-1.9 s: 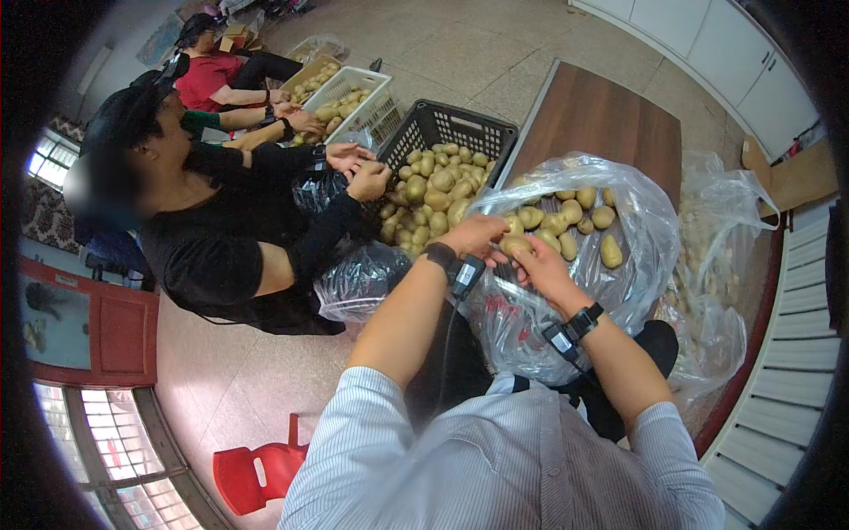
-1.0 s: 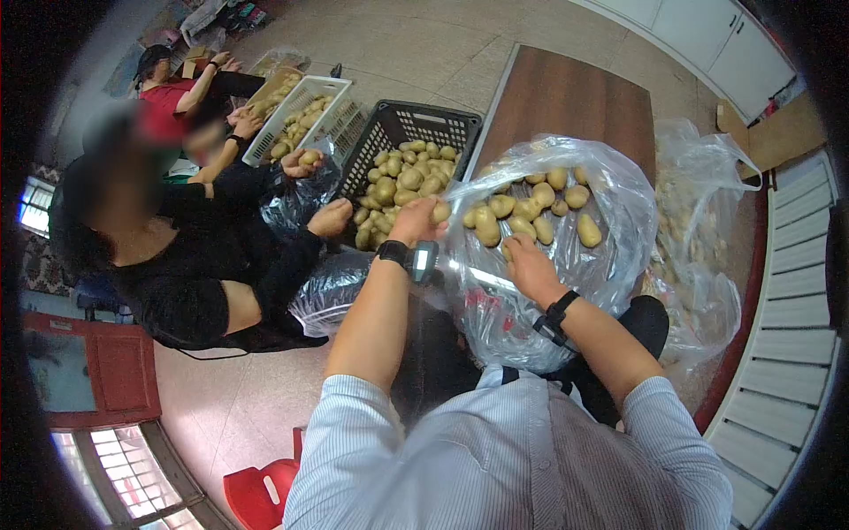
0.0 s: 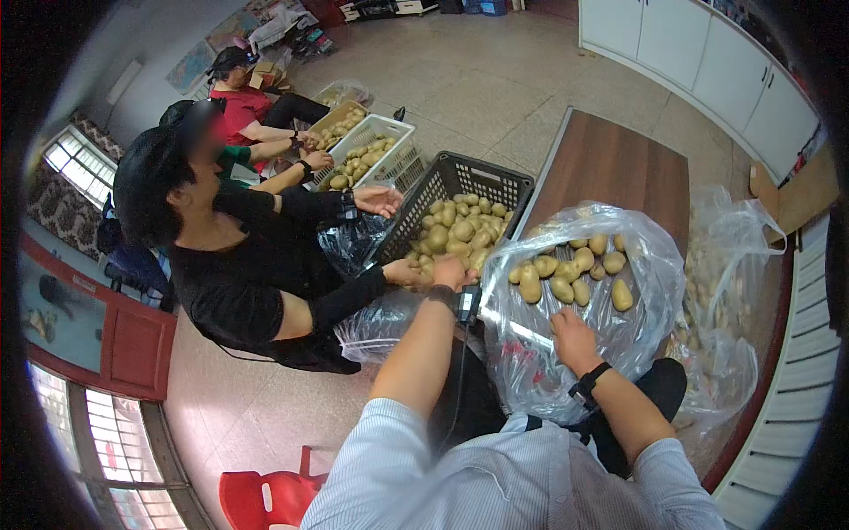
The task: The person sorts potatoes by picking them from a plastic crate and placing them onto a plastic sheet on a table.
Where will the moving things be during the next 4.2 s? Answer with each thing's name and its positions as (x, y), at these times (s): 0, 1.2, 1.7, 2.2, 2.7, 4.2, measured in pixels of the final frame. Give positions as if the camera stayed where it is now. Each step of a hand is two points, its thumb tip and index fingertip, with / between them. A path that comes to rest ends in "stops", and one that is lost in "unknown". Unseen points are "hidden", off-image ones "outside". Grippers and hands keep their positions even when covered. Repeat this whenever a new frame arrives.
yellow potato: (566, 311) (530, 288) (505, 269) (480, 258) hidden hidden
yellow oval potato: (561, 289) hidden (556, 287) (550, 289) (552, 307) (549, 300)
left hand: (475, 271)/(457, 269) (523, 262)/(524, 272) (505, 248)/(510, 259) (474, 244)/(481, 249) (465, 249)/(471, 252) (510, 257)/(508, 261)
right hand: (559, 336)/(556, 320) (528, 291)/(530, 284) (552, 299)/(554, 280) (560, 302)/(554, 287) (558, 317)/(552, 306) (542, 312)/(545, 296)

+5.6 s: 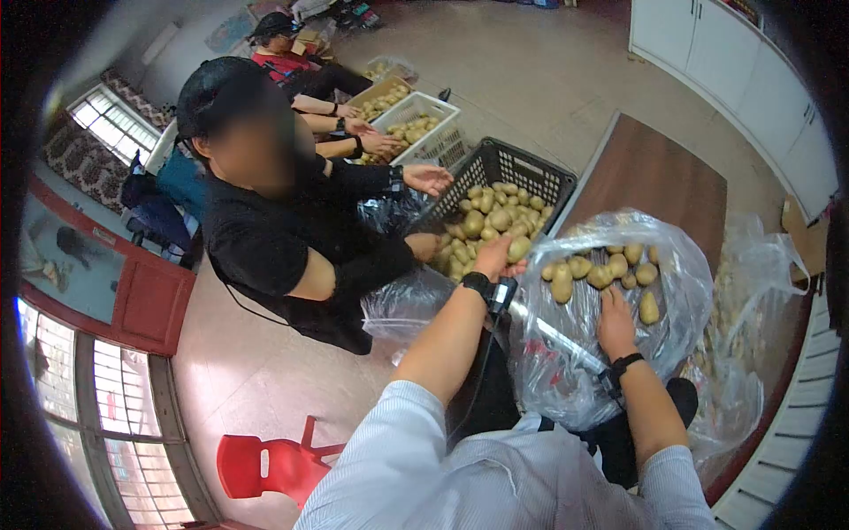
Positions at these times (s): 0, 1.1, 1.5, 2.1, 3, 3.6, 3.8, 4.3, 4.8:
small oblong potato: hidden (614, 323) (606, 324) (568, 284) (519, 249) hidden hidden hidden hidden
large oblong potato: (649, 307) (649, 307) (649, 307) (649, 307) (636, 315) (628, 319) (625, 317) (601, 323) (570, 291)
left hand: (507, 233)/(517, 240) (500, 259)/(481, 254) (490, 242)/(496, 244) (569, 263)/(567, 275) (512, 238)/(519, 240) (514, 254)/(497, 250) (503, 258)/(484, 255) (488, 253)/(481, 256) (550, 277)/(553, 264)
right hand: (608, 314)/(607, 292) (612, 331)/(616, 317) (603, 330)/(609, 316) (570, 290)/(574, 280) (639, 318)/(650, 297) (627, 326)/(632, 309) (623, 317)/(628, 308) (607, 320)/(602, 315) (580, 284)/(569, 289)

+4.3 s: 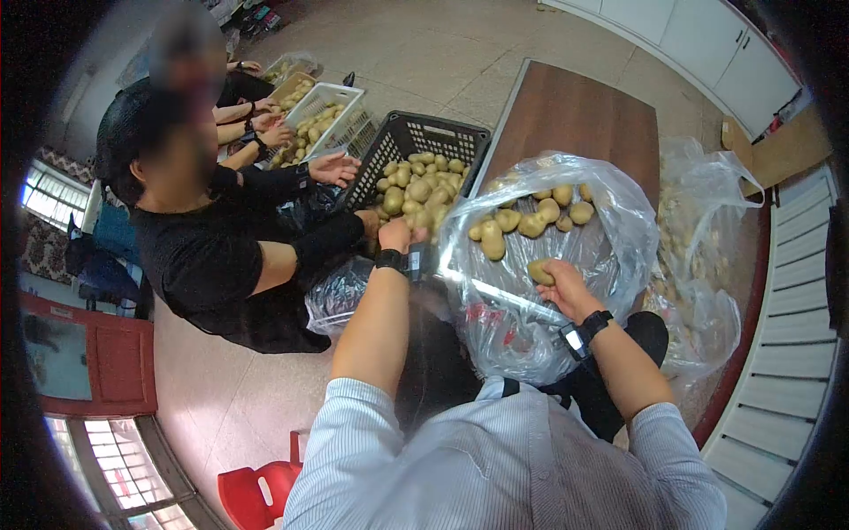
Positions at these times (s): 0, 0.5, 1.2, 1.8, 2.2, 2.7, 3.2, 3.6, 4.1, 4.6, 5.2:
large oblong potato: (541, 272) (497, 246) (433, 206) hidden hidden hidden hidden hidden hidden hidden hidden
round yellow potato: (507, 219) (507, 219) hidden hidden hidden hidden hidden (560, 263) (520, 290) (468, 244) (427, 246)
long yellow potato: (492, 238) (492, 238) (492, 238) (492, 238) (492, 238) (492, 238) (492, 238) (492, 238) (492, 238) (539, 260) (541, 260)
small round potato: (476, 232) (476, 232) (476, 232) (476, 232) (501, 254) hidden hidden hidden (504, 275) hidden hidden
left hand: (409, 227)/(404, 231) (475, 236)/(475, 223) (422, 200)/(430, 203) (435, 216)/(434, 214) (475, 227)/(475, 232) (489, 216)/(492, 215) (519, 272)/(522, 272) (517, 277)/(521, 279) (511, 271)/(520, 273) (452, 230)/(458, 230) (429, 237)/(421, 236)
right hand: (547, 267)/(540, 263) (506, 237)/(497, 244) (493, 234)/(498, 217) (488, 246)/(477, 225) (510, 260)/(501, 240) (543, 271)/(536, 253) (557, 284)/(559, 259) (554, 269)/(564, 254) (523, 275)/(529, 282) (539, 282)/(543, 277) (544, 289)/(549, 272)

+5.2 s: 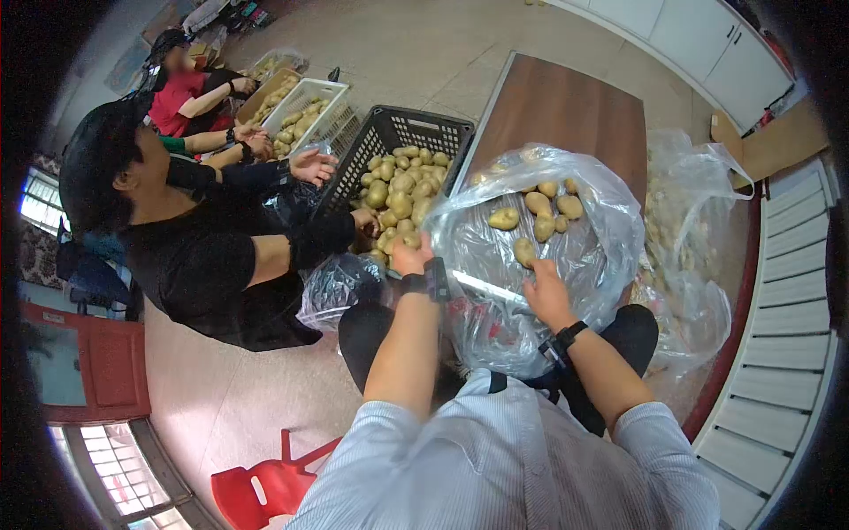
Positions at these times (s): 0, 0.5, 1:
left hand: (412, 231)/(404, 230) (424, 239)/(424, 238) (480, 262)/(486, 263)
right hand: (529, 281)/(533, 264) (528, 283)/(530, 260) (524, 267)/(518, 246)

